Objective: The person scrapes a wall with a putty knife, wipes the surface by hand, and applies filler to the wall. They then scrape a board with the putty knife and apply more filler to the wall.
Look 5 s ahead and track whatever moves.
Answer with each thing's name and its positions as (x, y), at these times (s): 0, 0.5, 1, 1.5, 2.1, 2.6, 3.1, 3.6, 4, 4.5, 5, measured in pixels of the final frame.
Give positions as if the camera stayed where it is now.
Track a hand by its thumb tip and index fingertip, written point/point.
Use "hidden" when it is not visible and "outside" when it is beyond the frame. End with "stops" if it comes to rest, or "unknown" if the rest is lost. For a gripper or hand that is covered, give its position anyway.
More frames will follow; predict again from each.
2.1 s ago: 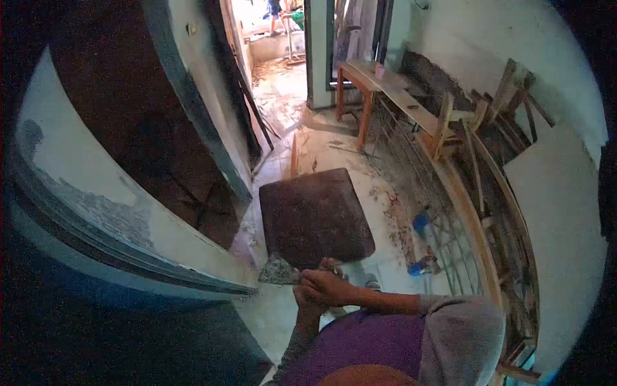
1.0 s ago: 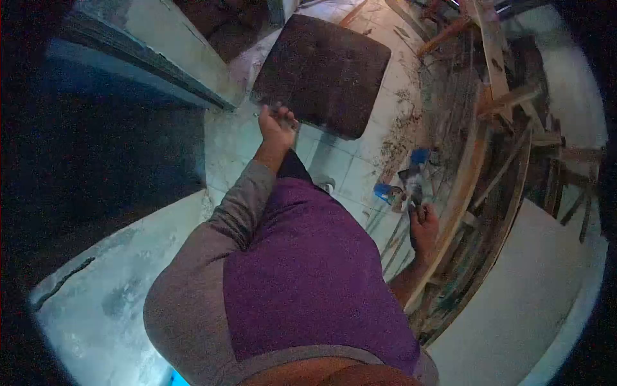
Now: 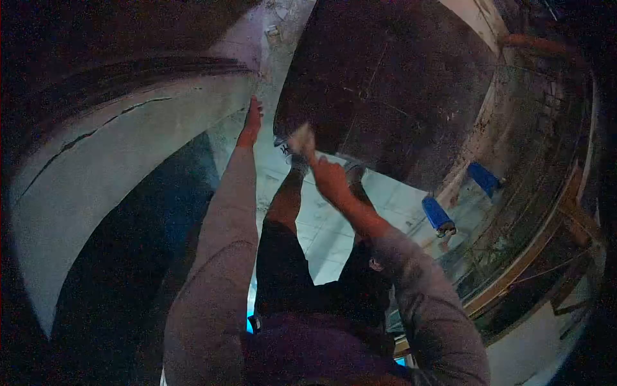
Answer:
metal putty knife with wooden handle: (305, 145) (334, 79) (401, 189) (370, 214) (392, 237) (393, 239) (396, 240) (399, 241) (399, 242) (409, 249) (445, 295)
left hand: (252, 97)/(260, 100) (282, 113)/(279, 116) (354, 111)/(348, 87) (359, 115)/(364, 93) (382, 121)/(387, 100) (357, 56)/(358, 40) (369, 18)/(374, 4) (377, 14)/(378, 4) (391, 109)/(401, 104) (376, 228)/(380, 217) (379, 236)/(370, 218)
right hand: (321, 168)/(313, 149) (342, 111)/(340, 87) (399, 211)/(404, 197) (371, 232)/(375, 223) (386, 249)/(391, 243) (387, 249)/(392, 243) (389, 250)/(394, 245) (393, 253)/(397, 247) (392, 254)/(398, 248) (400, 266)/(409, 259) (424, 305)/(431, 295)

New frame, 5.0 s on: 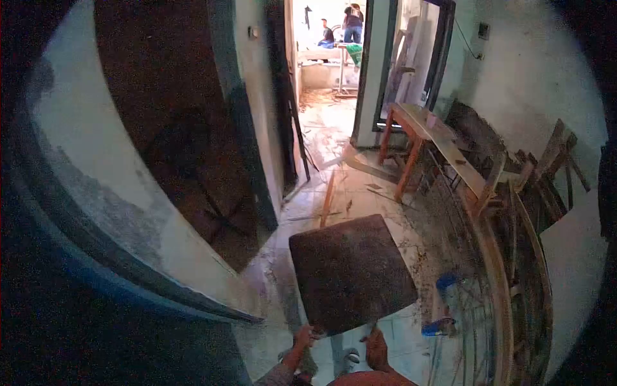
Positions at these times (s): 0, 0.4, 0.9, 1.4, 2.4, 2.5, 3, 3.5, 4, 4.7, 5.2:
metal putty knife with wooden handle: (373, 327) (240, 320) (278, 273) (266, 272) (241, 271) (232, 273) (220, 270) (209, 262) (195, 271) (188, 250) (185, 234)
left hand: (317, 327)/(315, 327) (225, 338)/(252, 336) (204, 355)/(205, 351) (228, 310)/(229, 308) (241, 346)/(241, 345) (234, 348)/(233, 345) (247, 302)/(240, 299) (219, 260)/(215, 254) (190, 262)/(176, 258) (162, 255)/(150, 247) (192, 233)/(183, 223)
right hand: (364, 341)/(365, 334) (253, 340)/(255, 339) (267, 283)/(270, 283) (250, 256)/(252, 257) (257, 279)/(250, 267) (250, 279)/(242, 267) (237, 271)/(228, 261) (225, 269)/(222, 263) (209, 276)/(205, 274) (195, 257)/(188, 258) (194, 240)/(195, 236)

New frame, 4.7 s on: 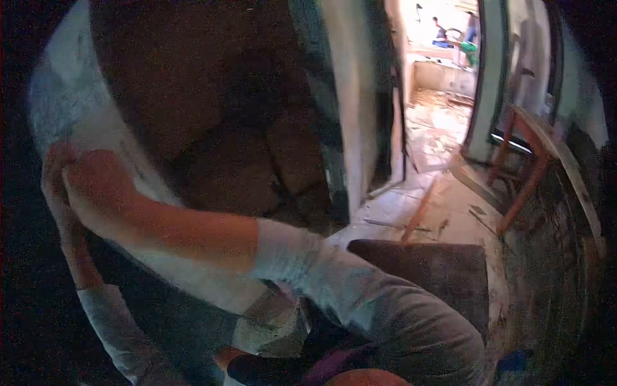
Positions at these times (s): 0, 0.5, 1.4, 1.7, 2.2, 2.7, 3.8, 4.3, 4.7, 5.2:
metal putty knife with wooden handle: (75, 154) (82, 124) (95, 98) (85, 100) (79, 102) hidden outside (59, 106) (53, 104) (65, 101)
left hand: (73, 159)/(72, 145) (99, 131)/(94, 109) (110, 105)/(103, 83) (104, 104)/(98, 82) (97, 100)/(87, 87) (83, 94)/(78, 79) (104, 266)/(44, 254) (89, 109)/(81, 94) (80, 95)/(74, 90) (78, 93)/(75, 86)
right hand: (80, 172)/(85, 176) (85, 139)/(96, 135) (90, 108)/(102, 105) (84, 106)/(95, 102) (74, 111)/(86, 105) (55, 108)/(62, 99) outside (80, 122)/(87, 110) (72, 107)/(81, 100) (66, 108)/(76, 98)

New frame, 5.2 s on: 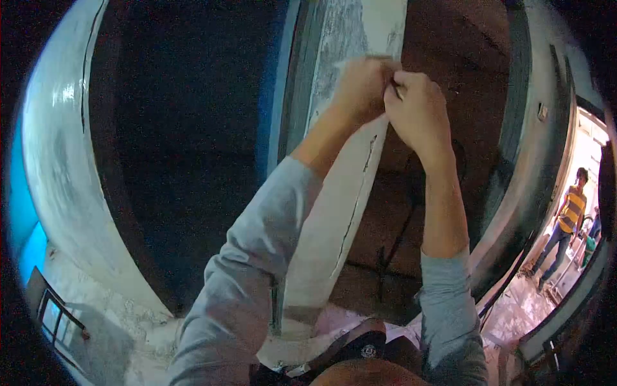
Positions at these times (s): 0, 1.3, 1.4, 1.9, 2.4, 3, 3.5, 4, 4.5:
metal putty knife with wooden handle: (381, 77) (372, 60) (371, 56) (371, 56) (355, 46) (368, 111) (373, 34) (373, 24) (365, 13)
left hand: (393, 85)/(393, 77) (394, 78)/(395, 71) (393, 80)/(394, 74) (394, 68)/(392, 64) (386, 69)/(385, 65) (357, 112)/(364, 101) (391, 47)/(393, 37) (388, 28)/(385, 23) (379, 14)/(379, 11)
right hand: (386, 86)/(392, 87) (390, 82)/(397, 87) (392, 82)/(399, 87) (405, 74)/(408, 71) (393, 68)/(395, 65) (370, 125)/(374, 111) (388, 63)/(397, 55) (384, 30)/(391, 24) (374, 17)/(379, 16)

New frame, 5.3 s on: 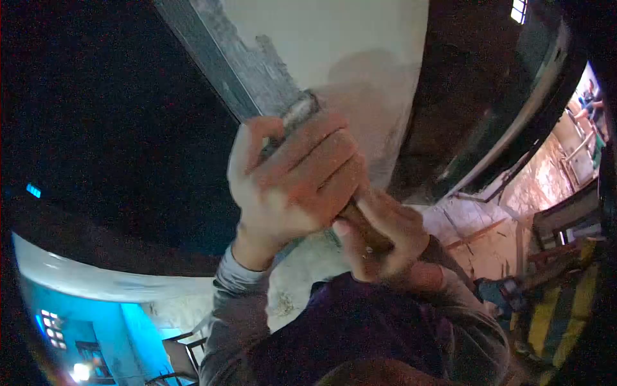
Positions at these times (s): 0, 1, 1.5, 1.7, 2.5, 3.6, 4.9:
metal putty knife with wooden handle: (318, 159) (313, 139) (311, 130) (309, 132) (306, 131) (291, 119) (289, 126)
left hand: (344, 176)/(346, 170) (342, 156)/(341, 160) (336, 145)/(338, 148) (330, 146)/(332, 148) (342, 151)/(336, 154) (335, 149)/(329, 141) (328, 158)/(327, 149)
right hand: (337, 230)/(354, 189) (338, 217)/(358, 186) (336, 212)/(354, 175) (337, 210)/(352, 173) (344, 215)/(346, 169) (341, 219)/(340, 156) (342, 218)/(347, 183)

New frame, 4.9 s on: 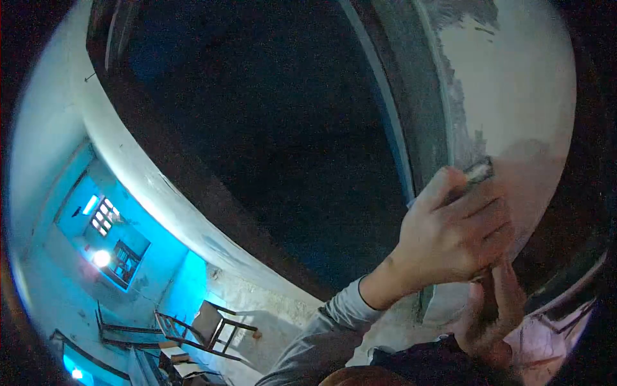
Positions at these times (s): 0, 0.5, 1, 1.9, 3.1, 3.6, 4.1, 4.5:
metal putty knife with wooden handle: (474, 203) (506, 200) (503, 175) (490, 121) (451, 123) (453, 130) (455, 114) (452, 108)
left hand: (493, 239)/(496, 232) (502, 240)/(513, 217) (511, 175)/(518, 143) (484, 163)/(480, 149) (476, 156)/(469, 153) (482, 172)/(473, 157) (481, 146)/(475, 139) (479, 138)/(472, 130)
right hand: (476, 290)/(493, 263) (507, 284)/(524, 262) (483, 248)/(526, 245) (519, 212)/(538, 190) (457, 206)/(488, 176) (455, 217)/(488, 191) (468, 194)/(496, 166) (463, 193)/(488, 170)

